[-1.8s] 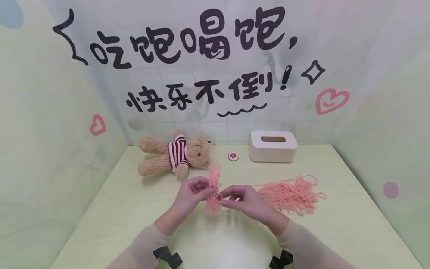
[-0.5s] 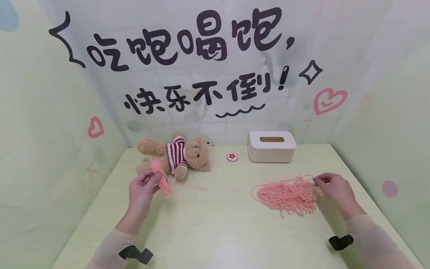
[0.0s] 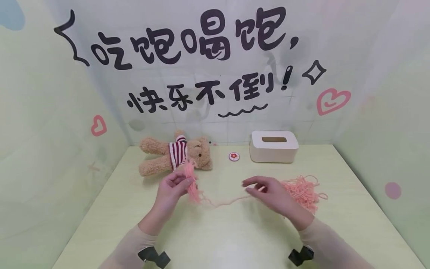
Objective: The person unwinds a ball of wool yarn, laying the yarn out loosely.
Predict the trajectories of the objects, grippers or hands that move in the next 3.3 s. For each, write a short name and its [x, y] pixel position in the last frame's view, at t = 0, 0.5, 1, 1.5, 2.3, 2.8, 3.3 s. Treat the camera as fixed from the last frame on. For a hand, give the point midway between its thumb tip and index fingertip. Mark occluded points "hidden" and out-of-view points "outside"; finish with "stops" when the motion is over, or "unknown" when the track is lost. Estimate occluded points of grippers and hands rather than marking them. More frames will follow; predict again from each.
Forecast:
pink wool yarn: [191, 183] [200, 186] [186, 180] [174, 181] [195, 182] [197, 185] [172, 172]
left hand: [191, 179] [199, 184] [187, 179] [172, 176] [193, 178] [195, 181] [169, 169]
right hand: [246, 189] [216, 204] [249, 211] [293, 186] [244, 187] [231, 199] [287, 186]

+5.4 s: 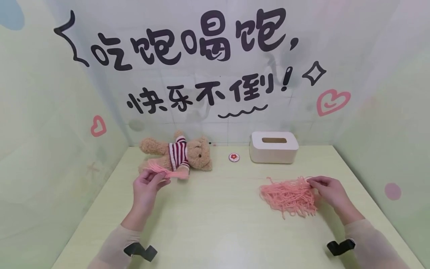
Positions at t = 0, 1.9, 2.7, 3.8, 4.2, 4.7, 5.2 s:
pink wool yarn: [163, 171] [162, 170] [192, 177] [161, 173] [182, 177] [186, 178] [164, 171]
left hand: [164, 172] [160, 166] [192, 174] [164, 172] [187, 176] [188, 175] [165, 167]

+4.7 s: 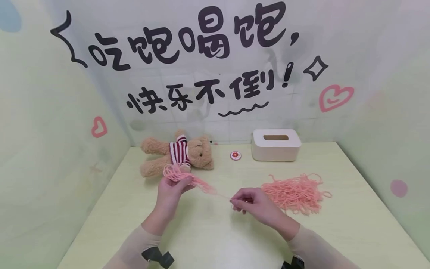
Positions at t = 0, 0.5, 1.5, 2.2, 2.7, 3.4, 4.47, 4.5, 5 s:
pink wool yarn: [187, 178] [164, 171] [193, 179] [165, 171] [162, 173] [188, 172] [165, 168] [166, 169] [200, 179]
left hand: [189, 175] [166, 167] [200, 180] [169, 167] [169, 169] [192, 170] [171, 164] [173, 165] [205, 178]
right hand: [233, 205] [301, 179] [224, 199] [275, 183] [291, 173] [214, 192] [286, 167] [284, 167] [224, 186]

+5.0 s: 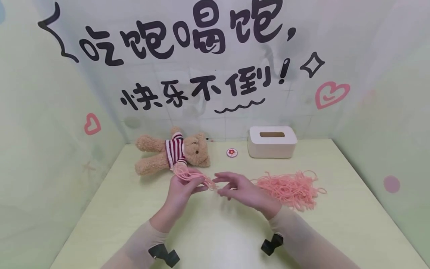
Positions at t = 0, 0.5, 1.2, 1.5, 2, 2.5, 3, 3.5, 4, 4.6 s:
pink wool yarn: [196, 177] [172, 171] [157, 164] [191, 179] [205, 182] [201, 177] [204, 176] [179, 166] [155, 162] [205, 180]
left hand: [201, 176] [173, 168] [157, 159] [190, 173] [200, 176] [197, 171] [193, 170] [164, 162] [142, 156] [197, 170]
right hand: [220, 184] [253, 190] [292, 197] [250, 190] [222, 198] [228, 192] [224, 193] [277, 187] [302, 190] [227, 194]

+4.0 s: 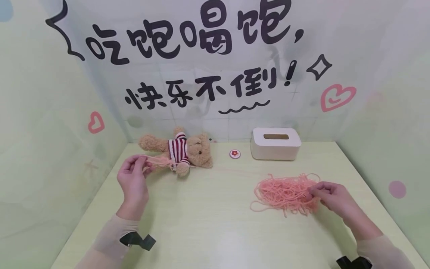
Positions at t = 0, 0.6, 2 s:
pink wool yarn: [159, 161] [209, 181] hidden
left hand: [146, 156] [202, 171] unknown
right hand: [306, 193] [231, 196] unknown

